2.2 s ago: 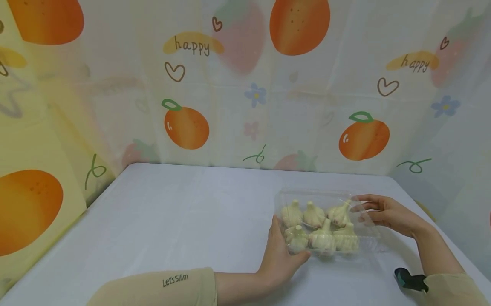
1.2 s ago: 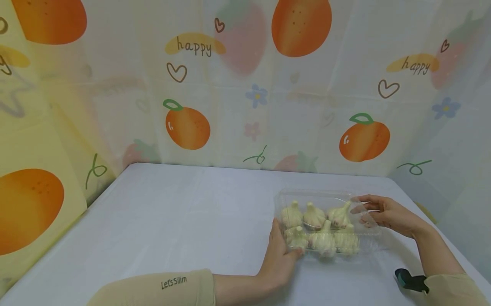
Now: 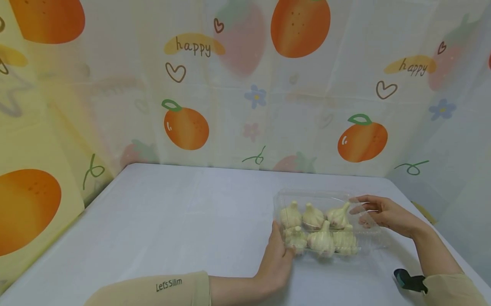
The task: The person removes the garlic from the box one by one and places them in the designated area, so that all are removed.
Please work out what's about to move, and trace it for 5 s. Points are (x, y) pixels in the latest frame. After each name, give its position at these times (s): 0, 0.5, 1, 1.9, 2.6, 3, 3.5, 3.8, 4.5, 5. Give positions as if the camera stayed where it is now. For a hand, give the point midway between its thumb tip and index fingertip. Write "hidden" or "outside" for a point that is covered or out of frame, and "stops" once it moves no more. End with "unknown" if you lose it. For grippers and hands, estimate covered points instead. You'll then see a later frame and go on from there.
left hand: (278, 230) (278, 230) (277, 230) (271, 231) (272, 229) (275, 230) (276, 231) (277, 231) (289, 227) (302, 223)
right hand: (350, 208) (350, 207) (350, 207) (349, 208) (350, 207) (350, 205) (349, 205) (348, 204) (342, 202) (341, 202)

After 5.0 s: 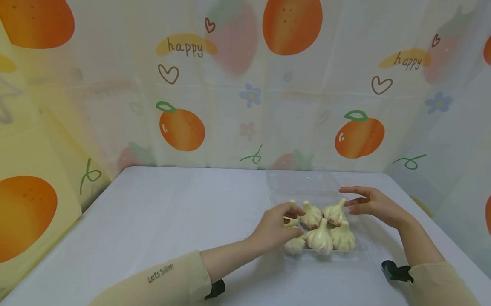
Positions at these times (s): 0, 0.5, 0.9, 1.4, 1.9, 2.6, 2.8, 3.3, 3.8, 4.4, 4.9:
white garlic bulb: (294, 241) (294, 241) (294, 241) (293, 241) (293, 240) (294, 239) (295, 236) (297, 229) (290, 216) (270, 198) (251, 190)
left hand: (299, 222) (298, 224) (297, 230) (293, 234) (293, 236) (296, 234) (297, 229) (298, 221) (292, 206) (269, 189) (249, 179)

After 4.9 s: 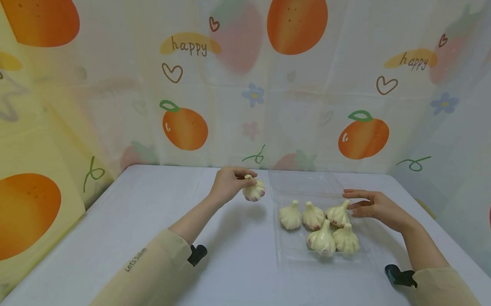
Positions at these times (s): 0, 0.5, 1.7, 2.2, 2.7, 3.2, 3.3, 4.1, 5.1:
white garlic bulb: (254, 190) (245, 189) (238, 198) stops
left hand: (252, 179) (242, 179) (238, 187) (238, 190) (239, 192) (241, 190) (241, 188) (249, 176) (288, 190)

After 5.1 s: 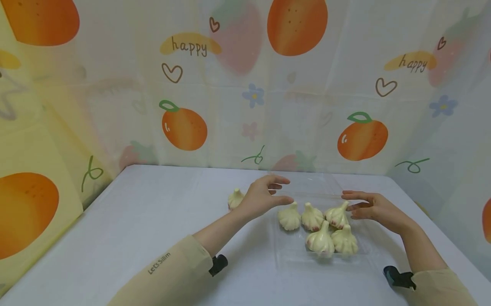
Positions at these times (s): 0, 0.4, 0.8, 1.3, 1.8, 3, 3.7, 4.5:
white garlic bulb: (320, 242) (320, 242) (320, 242) (320, 242) (320, 242) (323, 241) (323, 238) (311, 217)
left hand: (287, 191) (296, 201) (310, 217) (317, 231) (319, 235) (318, 240) (319, 236) (307, 215)

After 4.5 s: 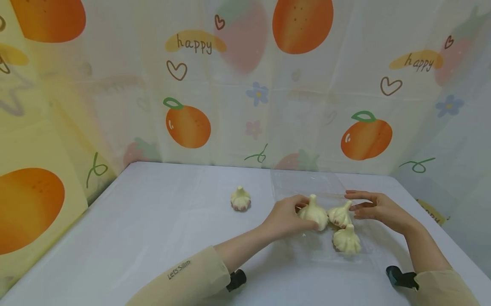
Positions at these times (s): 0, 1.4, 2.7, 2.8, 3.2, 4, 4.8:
white garlic bulb: (314, 216) (255, 185) (215, 180) (215, 181) (212, 187) (212, 196) (212, 197)
left hand: (310, 214) (252, 184) (211, 179) (211, 181) (208, 187) (209, 195) (207, 192)

